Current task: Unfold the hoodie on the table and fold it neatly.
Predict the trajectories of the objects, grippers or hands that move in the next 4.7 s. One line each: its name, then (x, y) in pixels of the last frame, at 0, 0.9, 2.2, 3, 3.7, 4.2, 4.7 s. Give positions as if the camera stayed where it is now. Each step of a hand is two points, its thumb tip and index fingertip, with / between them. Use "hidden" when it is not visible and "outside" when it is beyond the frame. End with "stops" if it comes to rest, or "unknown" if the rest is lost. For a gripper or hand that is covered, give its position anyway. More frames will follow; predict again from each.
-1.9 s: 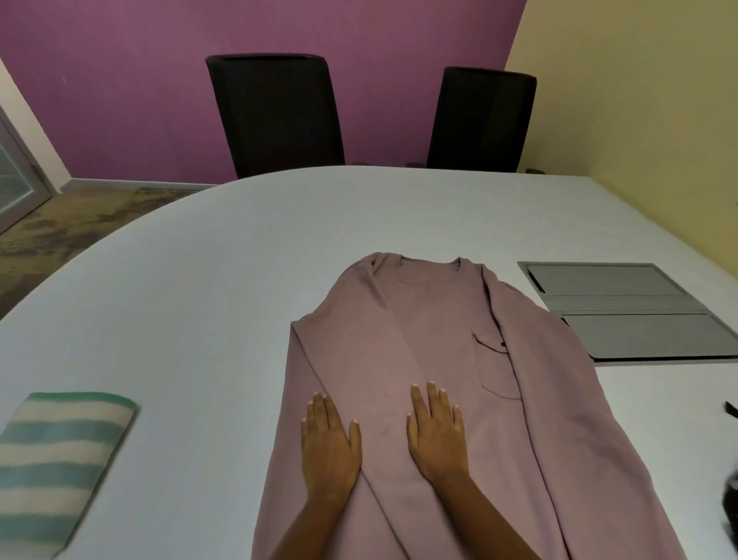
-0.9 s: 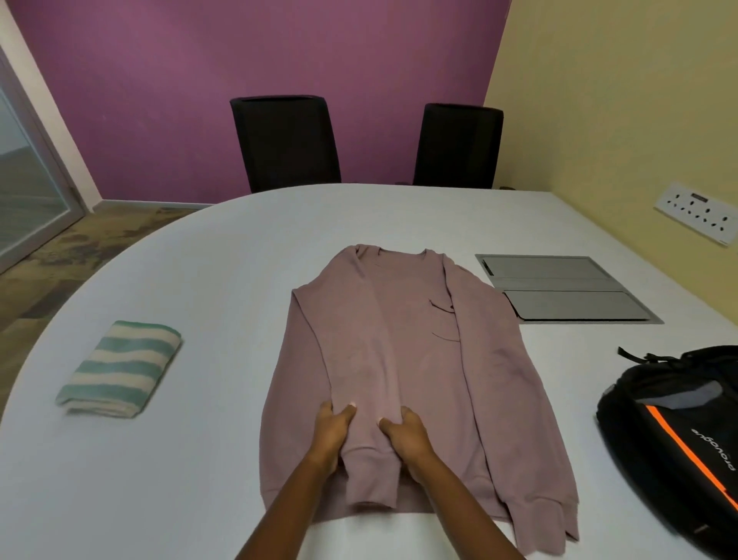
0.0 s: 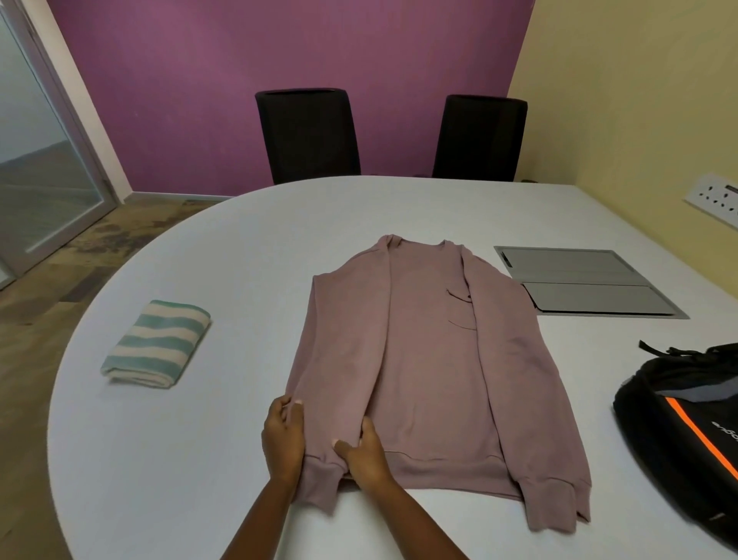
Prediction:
left hand: (296, 404)/(296, 401) (295, 395)/(291, 398) (322, 309)/(313, 316) (313, 319)/(300, 323) (316, 351)/(292, 351) (302, 393)/(271, 378) (347, 408)/(339, 405)
right hand: (334, 447)/(348, 420) (320, 468)/(343, 427) (340, 333)/(345, 338) (342, 334)/(344, 357) (327, 396)/(344, 368) (353, 410)/(360, 439) (388, 414)/(413, 383)

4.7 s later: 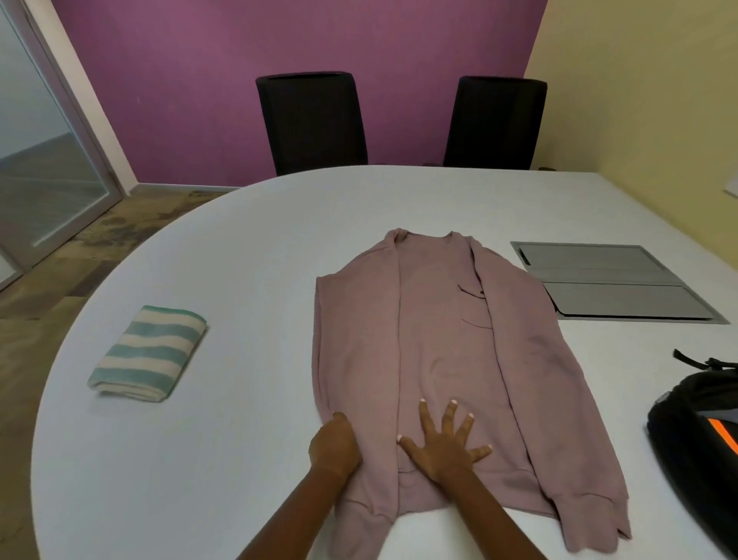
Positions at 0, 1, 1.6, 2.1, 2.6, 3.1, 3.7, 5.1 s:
dusty pink sweatshirt: (444, 352) (444, 333) (427, 321) (396, 313) (419, 348) (432, 359) (407, 338) (406, 367)
left hand: (351, 427)/(342, 421) (375, 322)/(370, 297) (361, 305)/(357, 295) (326, 332)/(312, 339) (407, 416)/(396, 385) (393, 395)/(380, 375) (347, 346)/(332, 336) (336, 428)/(321, 425)
right hand: (396, 433)/(424, 398) (402, 341)/(435, 322) (396, 328)/(413, 341) (371, 337)/(382, 312) (432, 379)/(439, 343) (436, 400)/(459, 374) (411, 363)/(427, 338) (473, 432)/(476, 436)

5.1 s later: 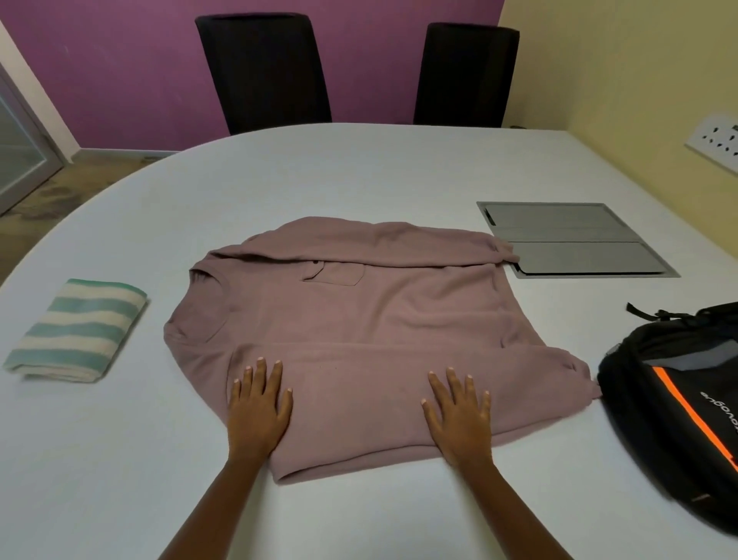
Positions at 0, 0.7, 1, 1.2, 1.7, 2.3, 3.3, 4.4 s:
dusty pink sweatshirt: (363, 333) (370, 336) (370, 330) (369, 310) (353, 284) (350, 287) (352, 326) (352, 326)
left hand: (289, 397)/(276, 396) (239, 420)/(226, 435) (239, 378)/(234, 385) (237, 323)/(238, 330) (241, 300)/(251, 297) (290, 292)/(280, 284) (297, 350)/(292, 318) (323, 256)/(320, 241)
right hand: (429, 393)/(434, 397) (543, 388)/(580, 405) (544, 375)/(589, 397) (552, 344)/(603, 344) (515, 279)/(525, 275) (462, 299)/(477, 290) (429, 352)/(439, 350) (429, 269)/(434, 252)

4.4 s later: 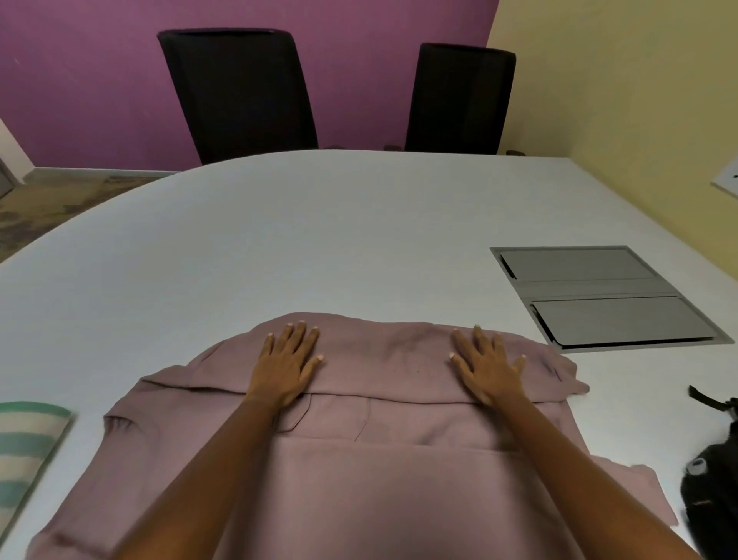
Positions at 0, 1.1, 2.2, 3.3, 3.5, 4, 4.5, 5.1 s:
dusty pink sweatshirt: (357, 445) (356, 438) (369, 431) (373, 451) (372, 446) (374, 447) (376, 450) (375, 473)
left hand: (319, 359)/(311, 318) (273, 319)/(264, 321) (256, 328)/(260, 318) (342, 417)/(314, 356) (325, 418)/(320, 360) (276, 443)/(237, 439) (247, 447)/(227, 482) (213, 497)/(180, 547)
right hand: (452, 354)/(456, 327) (520, 324)/(527, 330) (560, 353)/(559, 341) (426, 419)/(424, 370) (400, 432)/(391, 389) (454, 445)/(456, 431) (539, 445)/(552, 427) (557, 464)/(563, 465)

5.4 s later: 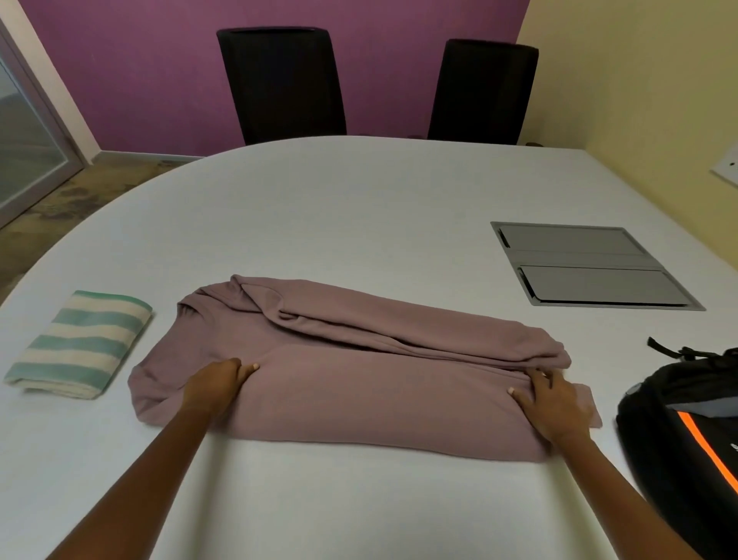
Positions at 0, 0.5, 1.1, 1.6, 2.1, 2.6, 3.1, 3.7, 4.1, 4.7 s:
left hand: (253, 361)/(233, 384) (253, 367)/(228, 386) (258, 374)/(238, 371) (345, 396)/(329, 383) (313, 366)/(310, 356) (279, 316)/(288, 285) (254, 376)/(265, 356) (273, 307)/(249, 324) (262, 286)/(272, 286) (253, 326)/(250, 333)
right hand: (511, 389)/(529, 374) (545, 380)/(545, 375) (545, 398)/(553, 393) (415, 410)/(423, 410) (459, 394)/(452, 380) (469, 351)/(452, 321) (484, 398)/(462, 365) (474, 367)/(450, 337) (474, 380)/(454, 357) (456, 373)/(442, 349)

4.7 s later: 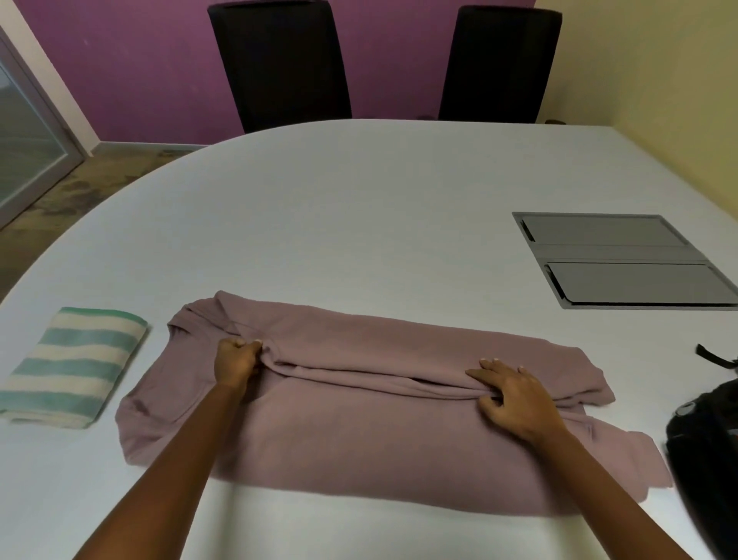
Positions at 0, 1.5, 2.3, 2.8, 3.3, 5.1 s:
dusty pink sweatshirt: (378, 401) (372, 405) (377, 377) stops
left hand: (256, 341)/(253, 350) (260, 343)/(227, 330) (342, 333)/(324, 329) (342, 350)/(318, 316) (366, 384)/(343, 338) (394, 327)/(400, 332)
right hand: (484, 396)/(465, 363) (490, 389)/(496, 399) (497, 370)/(506, 333) (498, 369)/(505, 349) (552, 392)/(573, 374) (480, 251)/(509, 232)

